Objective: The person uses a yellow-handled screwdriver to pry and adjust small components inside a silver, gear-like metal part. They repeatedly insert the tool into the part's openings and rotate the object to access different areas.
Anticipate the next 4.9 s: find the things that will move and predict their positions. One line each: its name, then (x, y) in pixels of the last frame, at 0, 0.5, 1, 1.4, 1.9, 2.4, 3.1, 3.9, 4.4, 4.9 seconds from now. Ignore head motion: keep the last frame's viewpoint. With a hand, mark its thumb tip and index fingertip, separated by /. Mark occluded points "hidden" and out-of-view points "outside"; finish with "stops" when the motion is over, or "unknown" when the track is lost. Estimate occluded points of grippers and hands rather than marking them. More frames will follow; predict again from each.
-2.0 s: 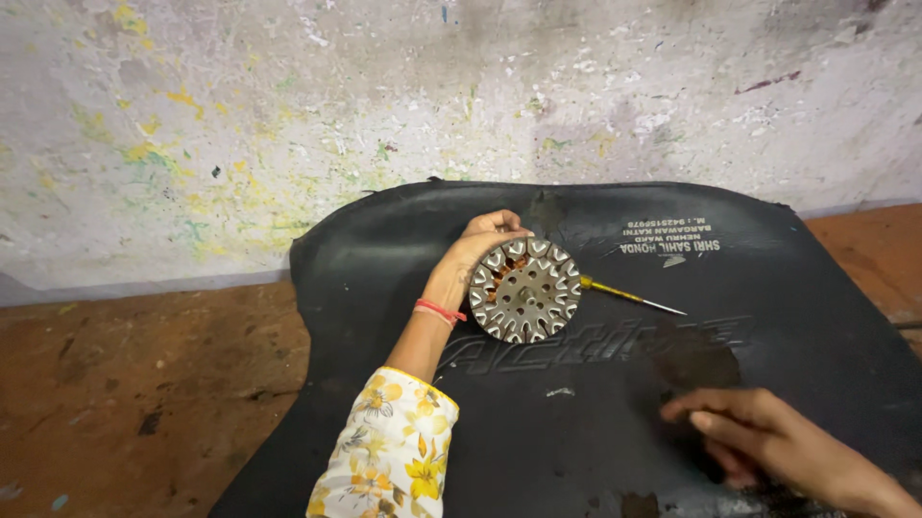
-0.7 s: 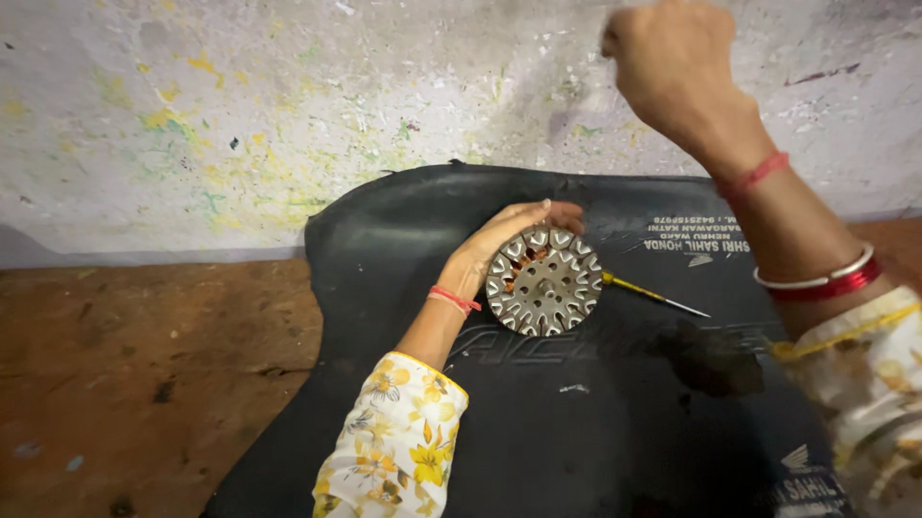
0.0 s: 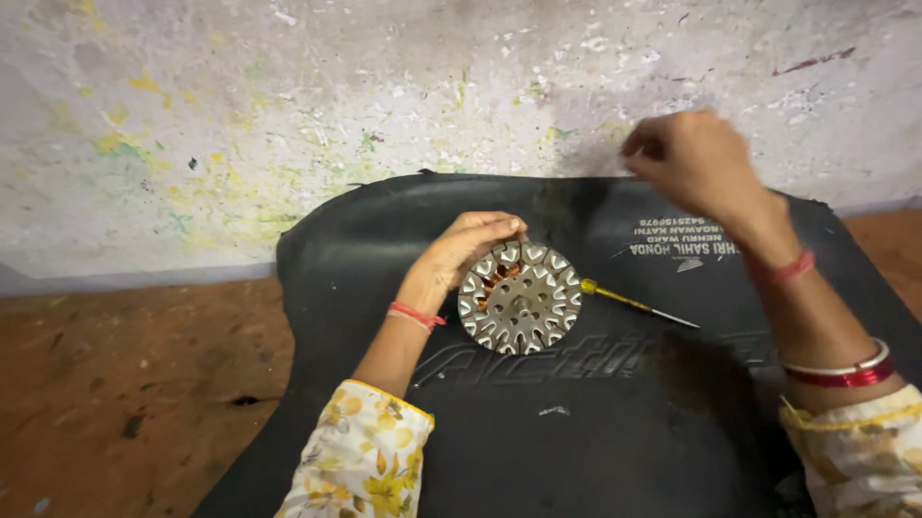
left hand: (515, 224)/(522, 227) (524, 210)/(530, 213) (523, 193)/(520, 202) (504, 230)/(518, 235) (500, 230)/(516, 220) (502, 227)/(525, 225) (496, 242)/(507, 229) (530, 283)/(535, 266) (534, 283)/(542, 266) (533, 273)/(535, 245)
right hand: (629, 169)/(630, 156) (542, 221)/(538, 231) (535, 227)/(530, 225) (522, 240)/(520, 237) (534, 230)/(532, 227) (537, 226)/(538, 218) (551, 271)/(541, 262) (566, 248)/(558, 251) (555, 225)/(561, 233) (540, 248)/(536, 254)

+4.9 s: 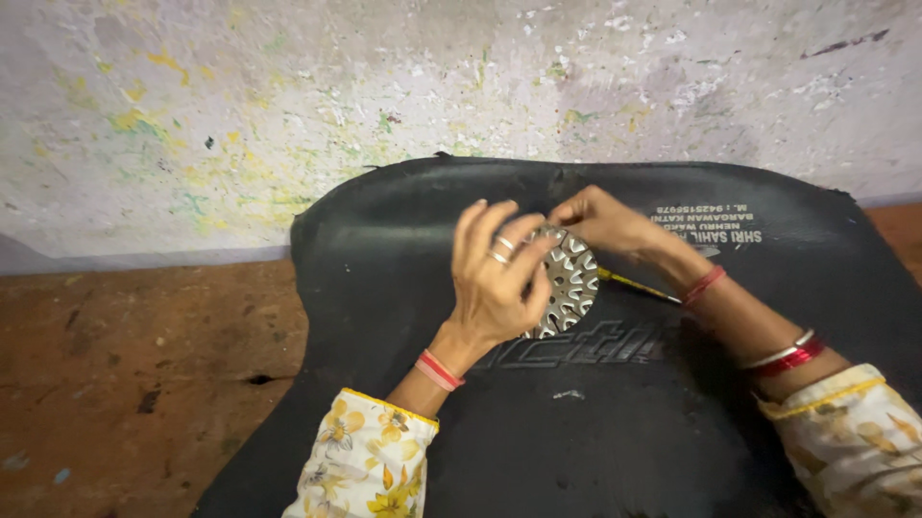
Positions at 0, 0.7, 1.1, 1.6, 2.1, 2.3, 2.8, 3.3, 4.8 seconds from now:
left hand: (540, 262)/(542, 234) (509, 216)/(528, 213) (517, 218)/(519, 212) (515, 240)/(523, 227) (536, 275)/(545, 258) (540, 278)/(550, 260) (540, 276)/(548, 259) (482, 200)/(522, 198) (512, 218)/(525, 219)
right hand: (547, 236)/(542, 242) (543, 213)/(539, 213) (544, 223)/(542, 216) (557, 273)/(550, 268) (575, 213)/(577, 219) (573, 211)/(578, 218) (566, 211)/(569, 221) (543, 241)/(536, 243) (548, 233)/(546, 229)

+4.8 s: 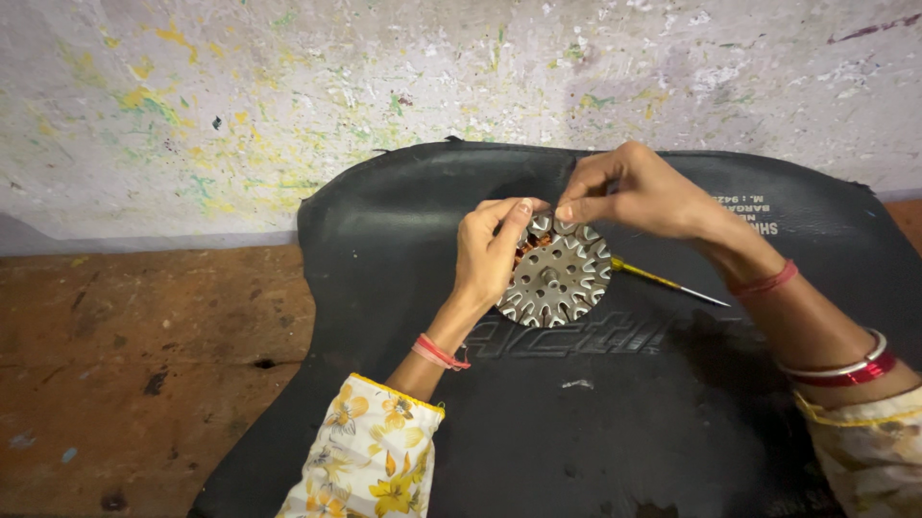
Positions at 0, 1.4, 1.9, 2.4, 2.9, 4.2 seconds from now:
left hand: (527, 205)/(540, 206) (559, 267)/(568, 246) (557, 261)/(565, 241) (513, 196)/(549, 192) (527, 200)/(539, 196) (556, 270)/(562, 244)
right hand: (563, 221)/(562, 217) (581, 199)/(580, 208) (577, 208)/(572, 211) (557, 222)/(548, 222) (565, 197)/(560, 196) (579, 204)/(577, 209)

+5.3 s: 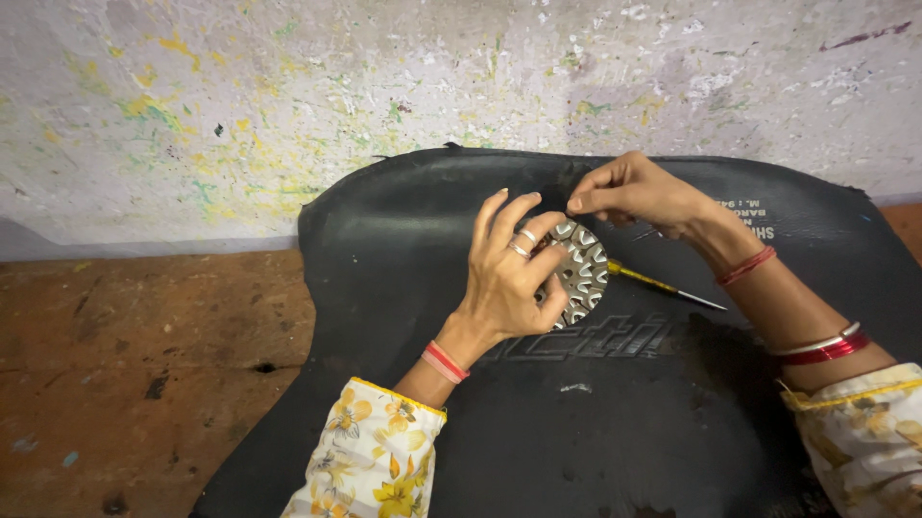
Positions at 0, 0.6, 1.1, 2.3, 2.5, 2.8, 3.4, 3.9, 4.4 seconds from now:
left hand: (554, 278)/(561, 253) (557, 271)/(560, 251) (508, 200)/(544, 199) (504, 211)/(511, 202) (527, 239)/(534, 218) (551, 274)/(561, 250) (553, 269)/(560, 250) (549, 257)/(552, 236) (517, 203)/(552, 208)
right hand: (574, 206)/(574, 214) (569, 210)/(562, 218) (548, 225)/(538, 226) (567, 252)/(557, 245) (580, 262)/(567, 255) (601, 233)/(587, 229) (580, 211)/(577, 215) (573, 220)/(564, 223) (560, 213)/(555, 213)

